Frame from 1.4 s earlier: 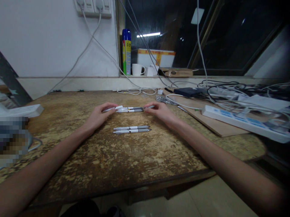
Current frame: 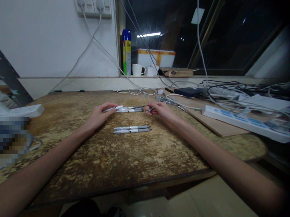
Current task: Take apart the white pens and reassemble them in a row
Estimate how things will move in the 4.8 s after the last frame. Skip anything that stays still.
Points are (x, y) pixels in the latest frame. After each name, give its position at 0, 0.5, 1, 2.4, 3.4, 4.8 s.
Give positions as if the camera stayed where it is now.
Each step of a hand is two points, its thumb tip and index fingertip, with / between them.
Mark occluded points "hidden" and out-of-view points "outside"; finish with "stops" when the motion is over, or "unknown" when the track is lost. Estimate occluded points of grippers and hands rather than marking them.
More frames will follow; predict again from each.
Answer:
white pen barrel: (115, 109) (117, 108) (119, 110) (120, 109) (122, 110) (123, 110)
grey pen grip section: (150, 110) (151, 109) (149, 110) (148, 103) (145, 105) (141, 109)
left hand: (118, 108)/(119, 108) (120, 109)/(122, 108) (122, 111)/(124, 110) (123, 110)/(123, 108) (124, 111)/(125, 110) (124, 112)/(126, 110)
right hand: (147, 103)/(146, 111) (148, 101)/(147, 110) (146, 102)/(146, 111) (146, 104)/(143, 102) (142, 107)/(139, 106) (137, 110)/(136, 111)

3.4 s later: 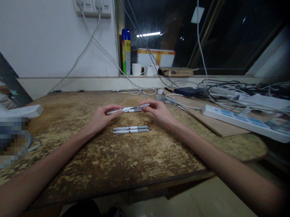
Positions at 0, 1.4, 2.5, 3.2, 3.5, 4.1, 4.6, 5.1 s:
white pen barrel: (121, 110) (123, 111) (124, 112) (125, 113) (126, 113) (121, 99) (133, 91) (153, 87)
grey pen grip section: (145, 105) (140, 109) (138, 110) (137, 110) (137, 111) (132, 112) (124, 104) (145, 102)
left hand: (124, 111)/(124, 110) (124, 112)/(125, 110) (126, 114)/(126, 111) (127, 115)/(127, 112) (128, 116)/(127, 113) (124, 104)/(122, 101) (121, 100)/(122, 100) (115, 105)/(117, 107)
right hand: (141, 107)/(139, 106) (136, 110)/(136, 111) (137, 110)/(133, 111) (138, 108)/(134, 110) (137, 108)/(134, 111) (132, 109)/(130, 110) (131, 79)/(129, 88) (159, 71)/(149, 79)

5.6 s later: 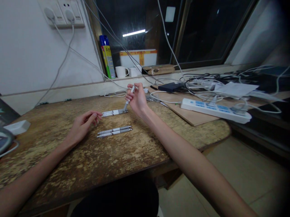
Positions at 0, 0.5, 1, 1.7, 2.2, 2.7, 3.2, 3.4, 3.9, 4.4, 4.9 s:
white pen barrel: (131, 92) (129, 94) (128, 95) (111, 102) (105, 121) (109, 125) (110, 129) stops
grey pen grip section: (126, 106) (124, 106) (124, 108) (122, 110) (123, 117) (124, 123) (124, 127) stops
left hand: (98, 114)/(102, 116) (100, 115)/(105, 117) (102, 117)/(107, 119) (101, 115)/(104, 112) (104, 119)/(106, 120) (104, 126)/(107, 125) (103, 131)/(107, 129) (104, 129)/(108, 128) (99, 121)/(103, 119) (108, 119)/(110, 114) (107, 118)/(108, 116)
right hand: (133, 76)/(125, 83) (133, 78)/(126, 84) (123, 83)/(119, 88) (110, 102)/(110, 100) (110, 123)/(109, 121) (117, 122)/(121, 125) (117, 128)/(119, 130) (117, 118)/(121, 123) (126, 113)/(123, 113) (123, 114)/(122, 115) (118, 116)/(116, 114)

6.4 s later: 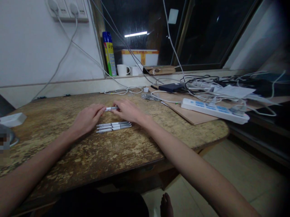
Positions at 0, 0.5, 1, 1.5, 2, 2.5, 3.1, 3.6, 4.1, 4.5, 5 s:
white pen barrel: (107, 109) (107, 110) (107, 110) (108, 110) (107, 111) (107, 111) (105, 111) (104, 112) (99, 111) (99, 111) (95, 109)
grey pen grip section: (114, 108) (115, 109) (115, 109) (117, 110) (116, 108) (116, 108) (116, 105) (115, 104) (123, 100) (122, 103) (122, 106)
left hand: (106, 110)/(106, 113) (106, 110)/(105, 116) (106, 112)/(105, 116) (106, 112)/(107, 116) (105, 111)/(103, 119) (106, 111)/(105, 121) (106, 111)/(110, 115) (105, 110)/(111, 108) (103, 110)/(107, 107) (104, 111)/(108, 108) (101, 109)/(104, 103)
right hand: (112, 109)/(114, 109) (112, 110)/(113, 109) (112, 110)/(113, 113) (111, 112)/(112, 112) (111, 110)/(110, 109) (112, 110)/(111, 109) (111, 109)/(110, 108) (114, 107)/(111, 107) (122, 102)/(119, 100) (118, 104)/(117, 108) (120, 102)/(119, 105)

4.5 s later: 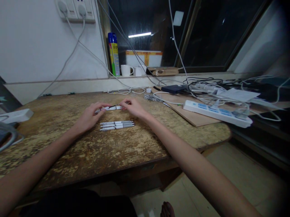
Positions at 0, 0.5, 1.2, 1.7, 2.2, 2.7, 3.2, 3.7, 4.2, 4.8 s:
grey pen grip section: (126, 102) (125, 105) (132, 103) (131, 106) (132, 105) (131, 105) (131, 105) (130, 106) (131, 104) (132, 104)
thin black ink refill: (114, 106) (114, 103) (119, 105) (119, 102) (120, 102) (118, 102) (117, 103) (117, 103) stops
left hand: (108, 110)/(111, 107) (105, 107)/(108, 102) (104, 109)/(106, 106) stops
right hand: (121, 103)/(121, 107) (124, 101)/(123, 104) (129, 106)/(128, 106) (129, 102)/(128, 104) (130, 100)/(128, 104) (128, 101)/(127, 104) (126, 104)/(126, 105) (126, 102)/(126, 105) (129, 100)/(127, 104) (130, 98)/(129, 104)

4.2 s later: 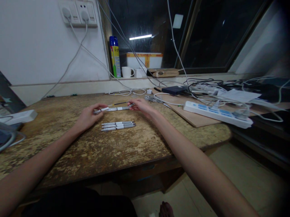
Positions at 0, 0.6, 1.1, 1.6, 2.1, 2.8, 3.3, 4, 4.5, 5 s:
white pen barrel: (102, 110) (103, 108) (104, 110) (107, 112) (107, 112) (105, 110) (105, 109) (109, 111) stops
grey pen grip section: (131, 105) (132, 105) (127, 106) (127, 107) (126, 107) (127, 104) (127, 103) (122, 106) (120, 109) (120, 110)
left hand: (107, 112)/(108, 107) (108, 109)/(108, 107) (110, 111)/(110, 107) (112, 113)/(112, 110) (111, 112)/(112, 110) (110, 110)/(110, 108) (111, 110)/(110, 108) (112, 111)/(113, 109) (113, 112)/(114, 111) (113, 114)/(114, 111)
right hand: (129, 101)/(128, 105) (131, 99)/(130, 105) (123, 104)/(124, 108) (122, 107)/(122, 110) (121, 108)/(121, 111) (127, 103)/(124, 103) (126, 102)/(124, 102) (118, 108)/(117, 107) (119, 107)/(117, 109) (119, 107)/(116, 110)

